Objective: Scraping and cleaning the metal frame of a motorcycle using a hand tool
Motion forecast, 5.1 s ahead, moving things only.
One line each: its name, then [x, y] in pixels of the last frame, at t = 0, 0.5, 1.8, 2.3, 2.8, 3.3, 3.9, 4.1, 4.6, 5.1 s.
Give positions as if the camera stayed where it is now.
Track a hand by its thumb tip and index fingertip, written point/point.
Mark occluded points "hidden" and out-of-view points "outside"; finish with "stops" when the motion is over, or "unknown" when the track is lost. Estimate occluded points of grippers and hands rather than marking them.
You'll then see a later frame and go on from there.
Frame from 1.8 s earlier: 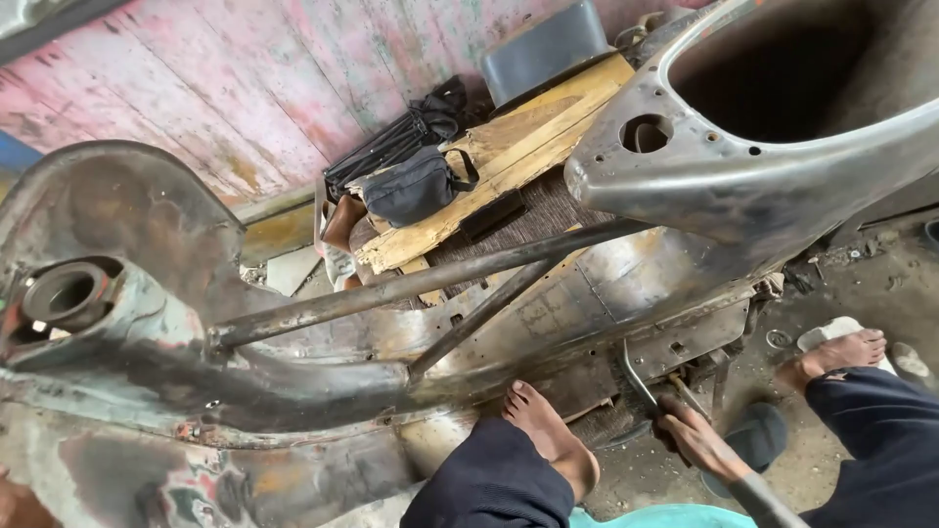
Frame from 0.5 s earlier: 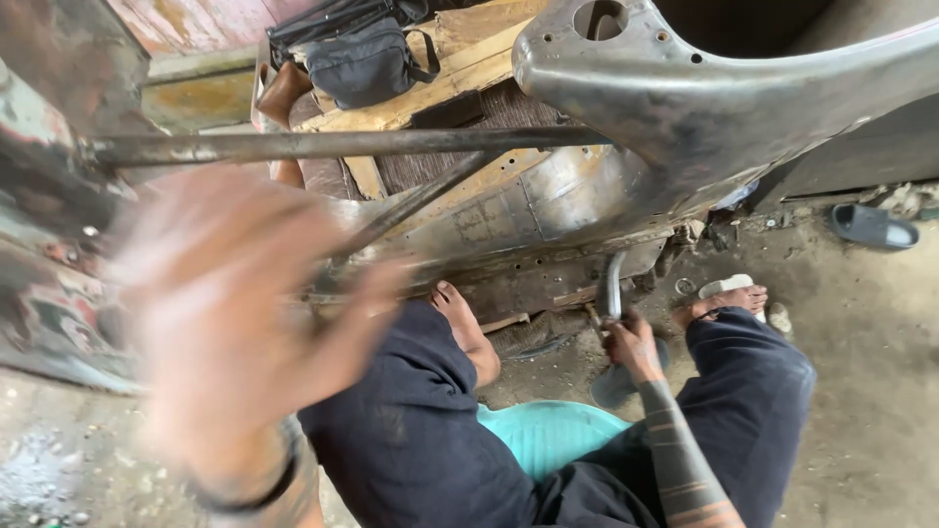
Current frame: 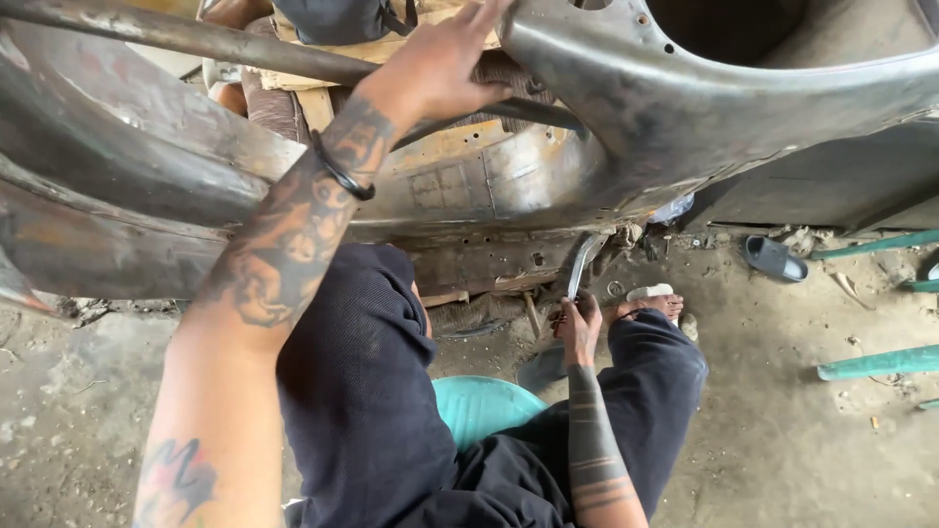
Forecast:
wire brush with red handle: [574, 286] [512, 297] [528, 293] [527, 295] [550, 288] [556, 291] [532, 295] stops
left hand: [512, 99]/outside [463, 104]/[428, 99] [456, 108]/[429, 102] stops
right hand: [563, 300]/[566, 292] [521, 313]/[513, 290] [539, 303]/[531, 288] [540, 302]/[532, 291] [555, 298]/[552, 285] [556, 300]/[556, 288] [534, 305]/[532, 290] [541, 305]/[538, 291] stops

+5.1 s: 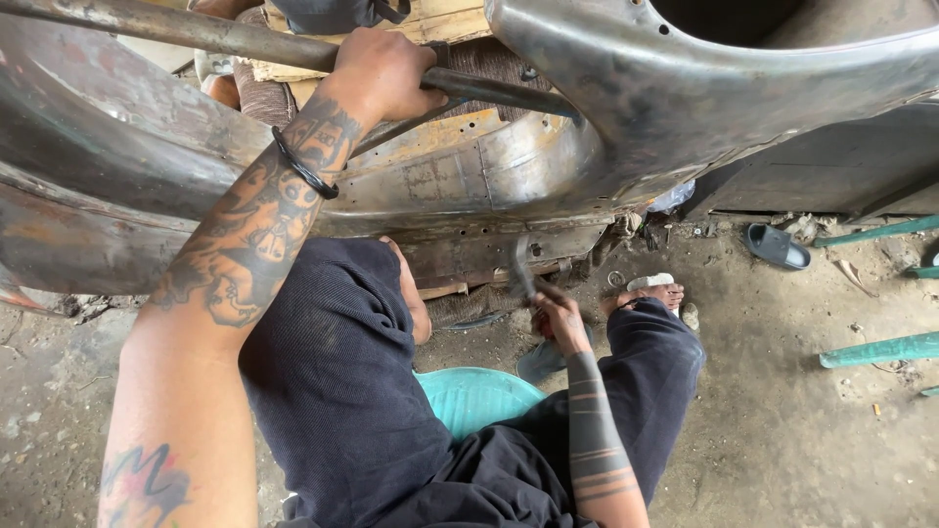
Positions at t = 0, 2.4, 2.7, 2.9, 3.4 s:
wire brush with red handle: [530, 286] [555, 278] [551, 278] [548, 277] [543, 277]

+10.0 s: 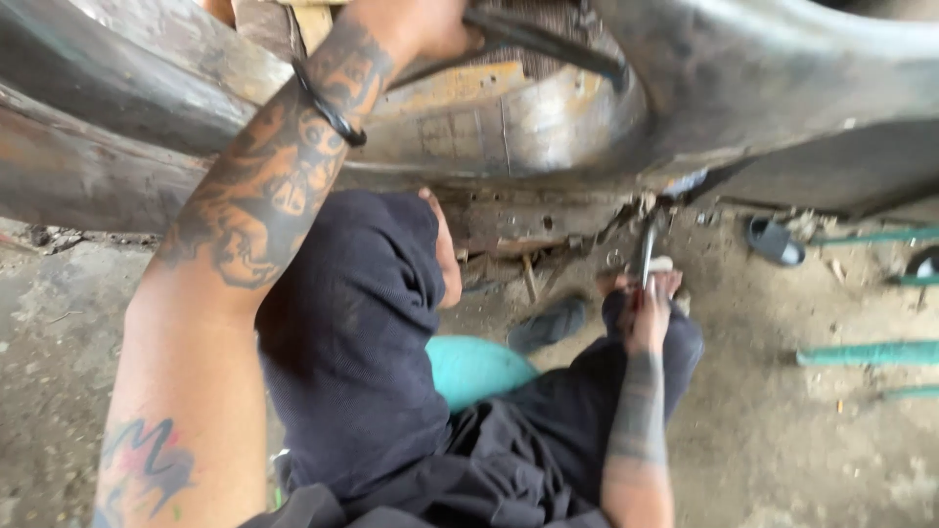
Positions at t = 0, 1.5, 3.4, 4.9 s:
wire brush with red handle: [644, 267] [635, 265] [616, 282] [645, 250]
right hand: [649, 282]/[638, 289] [631, 274]/[634, 266] [617, 299]/[601, 290] [643, 260]/[632, 257]

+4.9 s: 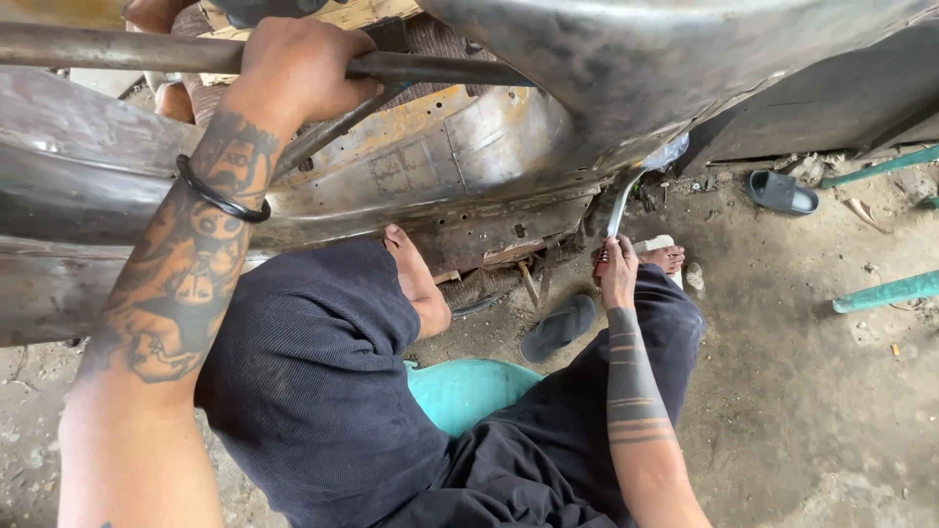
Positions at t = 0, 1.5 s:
right hand: [613, 238]/[603, 237] [601, 248]/[591, 253]

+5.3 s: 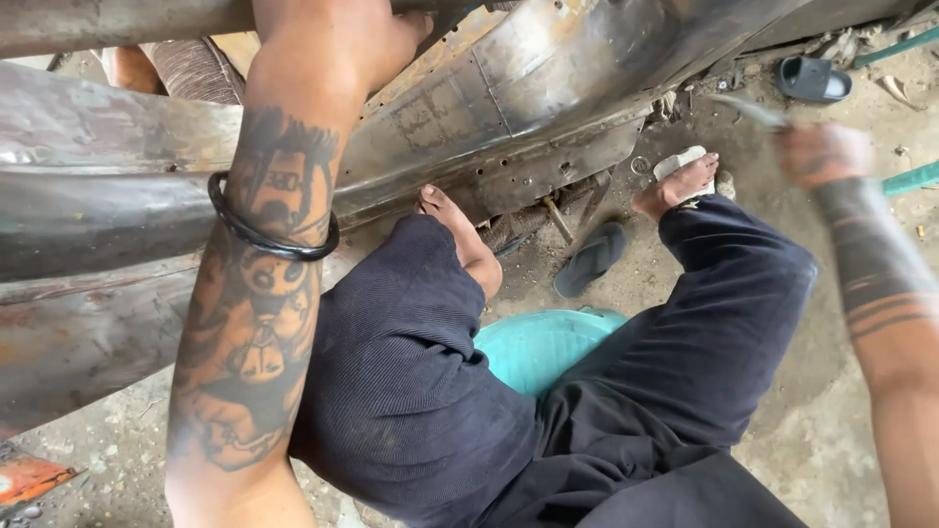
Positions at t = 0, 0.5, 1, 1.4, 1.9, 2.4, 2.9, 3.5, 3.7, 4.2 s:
wire brush with red handle: [770, 119] [596, 177] [932, 135] [606, 147] [646, 130] [757, 131] [729, 197] [709, 195] [706, 200] [683, 195]
right hand: [781, 132]/[801, 155] [608, 190]/[596, 170] outside/[911, 148] [588, 152]/[580, 161] [631, 132]/[629, 138] [747, 131]/[741, 138] [734, 198]/[715, 197] [711, 202]/[694, 201] [712, 205]/[692, 201] [697, 201]/[681, 208]

